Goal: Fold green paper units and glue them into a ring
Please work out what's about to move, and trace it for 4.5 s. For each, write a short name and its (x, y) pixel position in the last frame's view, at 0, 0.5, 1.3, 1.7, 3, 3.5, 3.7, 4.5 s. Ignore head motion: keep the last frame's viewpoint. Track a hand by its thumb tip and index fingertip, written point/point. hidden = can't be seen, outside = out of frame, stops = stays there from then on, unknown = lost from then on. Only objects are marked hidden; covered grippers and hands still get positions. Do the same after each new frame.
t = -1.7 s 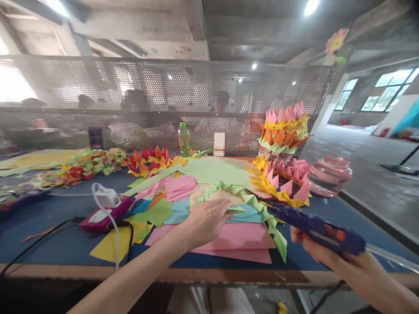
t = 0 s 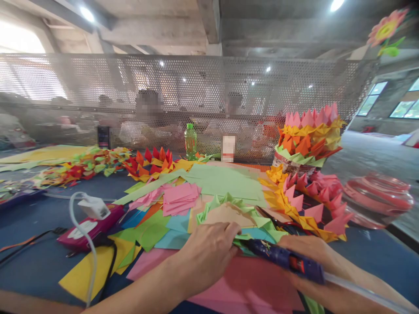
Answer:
dark blue hot glue gun: (288, 260) (288, 269) (290, 272) (295, 270) (303, 254) outside outside outside
green folded paper ring: (244, 218) (244, 218) (243, 218) (244, 218) (240, 216) (248, 222) stops
left hand: (232, 247)/(239, 239) (232, 246)/(236, 241) (232, 245)/(234, 241) (233, 242)/(231, 238) (230, 235)/(230, 231) (230, 235)/(233, 226) (231, 233)/(234, 221) (230, 235)/(232, 221)
right hand: (289, 272)/(282, 273) (285, 271)/(287, 276) (284, 271)/(299, 280) (289, 262)/(299, 272) (299, 258)/(304, 261) outside outside (373, 269)/(360, 263)

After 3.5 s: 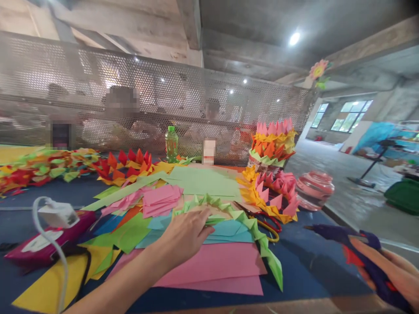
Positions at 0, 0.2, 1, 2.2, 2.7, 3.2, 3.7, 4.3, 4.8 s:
dark blue hot glue gun: (350, 242) (350, 244) (336, 239) stops
green folded paper ring: (226, 214) (229, 214) (227, 214) (209, 214) (206, 216) stops
left hand: (211, 226)/(213, 219) (211, 225)/(214, 215) (210, 227)/(213, 215) (206, 238)/(201, 234) (206, 241)/(203, 237) (208, 242)/(205, 238) (210, 241)/(207, 239) (210, 238)/(204, 240) (207, 240)/(205, 241)
right hand: (355, 239)/(349, 257) (355, 244)/(351, 258) (310, 235)/(303, 233) (226, 227)/(227, 222) (226, 227)/(221, 222) (225, 229)/(220, 225) (224, 230)/(218, 226) (223, 233)/(217, 229) (225, 234)/(216, 233)

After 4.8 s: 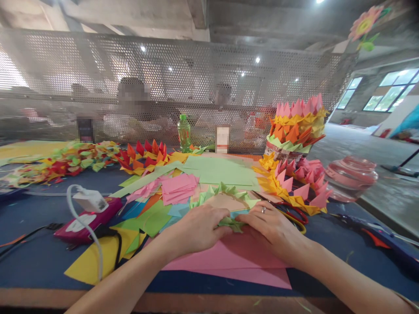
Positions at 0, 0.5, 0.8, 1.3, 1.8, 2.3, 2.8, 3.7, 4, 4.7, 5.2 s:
green folded paper ring: (225, 206) (225, 205) (225, 204) (224, 206) (227, 206) (228, 206) (229, 206) (231, 207) (230, 204) (237, 213) (230, 212)
left hand: (228, 229)/(225, 230) (229, 226)/(226, 235) (231, 228)/(225, 236) (233, 233)/(229, 237) (229, 235)/(226, 240) (229, 240)/(228, 243) (228, 235)/(226, 238) (231, 232)/(227, 237) (226, 231)/(223, 235) (225, 234)/(225, 221) (205, 194)/(195, 196)
right hand: (247, 224)/(237, 223) (247, 227)/(241, 229) (241, 233)/(238, 227) (241, 232)/(241, 234) (238, 240)/(242, 238) (242, 238)/(244, 244) (239, 237)/(242, 236) (237, 241)/(239, 231) (245, 235)/(240, 230) (264, 196)/(257, 190) (253, 203)/(254, 201)

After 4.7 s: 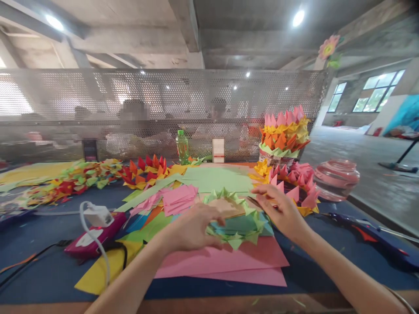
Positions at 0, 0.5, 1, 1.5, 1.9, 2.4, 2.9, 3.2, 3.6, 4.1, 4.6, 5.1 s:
green folded paper ring: (233, 218) (228, 218) (224, 213) (220, 215) (220, 216) (220, 214) (221, 203) (218, 203) (218, 202) (219, 201) (227, 203) (227, 202)
left hand: (223, 238)/(223, 227) (204, 203)/(195, 205) (205, 206)/(203, 201) (204, 197)/(198, 204) (203, 201)/(200, 202) (205, 196)/(203, 194) (221, 209)/(218, 206) (227, 230)/(227, 224) (222, 219)/(220, 221) (222, 220)/(220, 226) stops
right hand: (256, 200)/(250, 195) (249, 208)/(251, 207) (240, 202)/(239, 196) (244, 201)/(243, 197) (255, 230)/(242, 224) (244, 221)/(243, 219) (232, 218)/(234, 214) (230, 221)/(230, 219) (231, 217)/(230, 213) (231, 221)/(231, 221) stops

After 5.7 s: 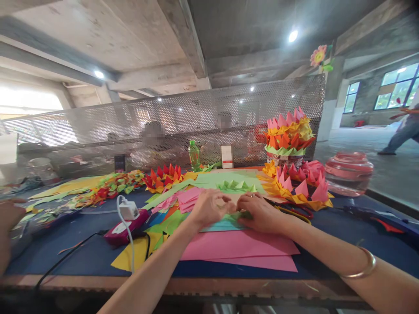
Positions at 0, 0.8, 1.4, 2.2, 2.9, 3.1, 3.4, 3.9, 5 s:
green folded paper ring: (236, 198) (234, 198) (235, 199) (234, 199) (236, 199) (226, 192) (227, 193) (229, 184) (231, 187)
left hand: (231, 205)/(229, 205) (216, 212)/(223, 210) (218, 215)/(220, 216) (221, 215)/(221, 217) (220, 210)/(221, 215) (219, 204)/(223, 209) (223, 203)/(228, 208) (237, 195)/(235, 189) (194, 204)/(194, 199)
right hand: (239, 220)/(237, 215) (239, 216)/(236, 215) (237, 216)/(238, 212) (237, 216)/(236, 209) (265, 195)/(264, 189) (271, 204)/(269, 198) (268, 204)/(265, 196) (266, 201)/(267, 196) (269, 200)/(273, 201)

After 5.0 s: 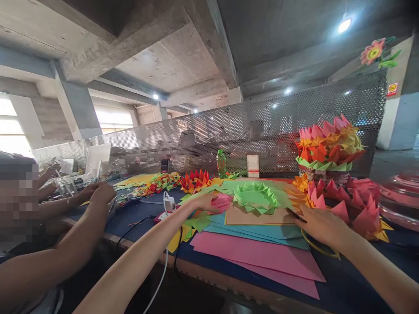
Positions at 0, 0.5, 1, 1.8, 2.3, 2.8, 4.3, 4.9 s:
small pink paper square: (221, 201) (220, 202) (221, 202) (247, 189) (256, 220) (257, 225) (251, 238) (256, 228)
left hand: (218, 207)/(218, 203) (216, 206)/(216, 201) (221, 205)/(220, 200) (243, 186)/(244, 184) (254, 215)/(254, 217) (241, 221)/(247, 225) (245, 236)/(243, 228) (249, 228)/(246, 232)
right hand: (296, 216)/(301, 219) (295, 217)/(300, 219) (295, 217)/(299, 220) (290, 210)/(300, 210) (261, 218)/(260, 204) (268, 226)/(263, 228) (262, 238)/(269, 236) (262, 225)/(265, 228)

